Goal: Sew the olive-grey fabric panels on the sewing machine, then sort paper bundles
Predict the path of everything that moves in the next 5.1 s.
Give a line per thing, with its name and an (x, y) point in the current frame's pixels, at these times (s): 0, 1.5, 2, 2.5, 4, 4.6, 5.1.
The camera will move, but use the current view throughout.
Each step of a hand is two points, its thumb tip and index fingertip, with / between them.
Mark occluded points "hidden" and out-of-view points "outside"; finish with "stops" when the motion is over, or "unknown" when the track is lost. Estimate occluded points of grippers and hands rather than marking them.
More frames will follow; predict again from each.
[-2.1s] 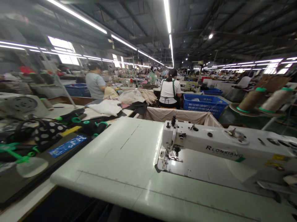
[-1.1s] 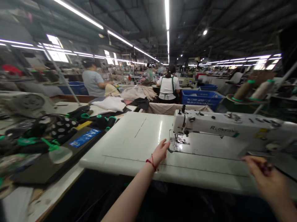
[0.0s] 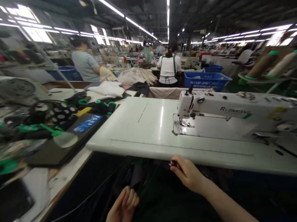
small thread snips with purple-red handles: (174, 164) (145, 175) (180, 183) (193, 187) (215, 154) (230, 156) (219, 152)
left hand: (127, 194)/(123, 202) (113, 187)/(120, 195) unknown
right hand: (172, 169)/(173, 167) (139, 182)/(141, 179) (172, 188)/(170, 187) (185, 190)/(184, 186) (201, 151)/(201, 152) (226, 155)/(217, 156) (215, 151)/(214, 154)

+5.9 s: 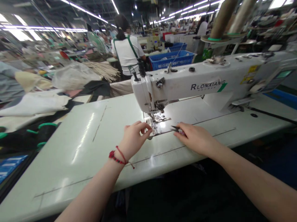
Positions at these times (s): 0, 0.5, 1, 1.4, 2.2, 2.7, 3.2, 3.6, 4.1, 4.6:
small thread snips with purple-red handles: (179, 130) (175, 124) hidden hidden hidden hidden hidden (161, 114) (162, 113) (184, 148)
left hand: (152, 131)/(152, 132) (152, 119)/(151, 120) unknown
right hand: (175, 133)/(177, 130) (166, 114)/(162, 113) (166, 114)/(162, 113) (165, 114)/(162, 113) (164, 113)/(162, 116) (165, 114)/(163, 116) (164, 114)/(163, 118) (155, 118)/(157, 118) (159, 116)/(162, 119) (179, 158)/(181, 160)

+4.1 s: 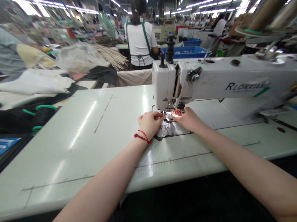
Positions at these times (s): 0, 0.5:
small thread snips with purple-red handles: (178, 112) (205, 159)
right hand: (173, 115)/(176, 119) (199, 171)/(200, 173)

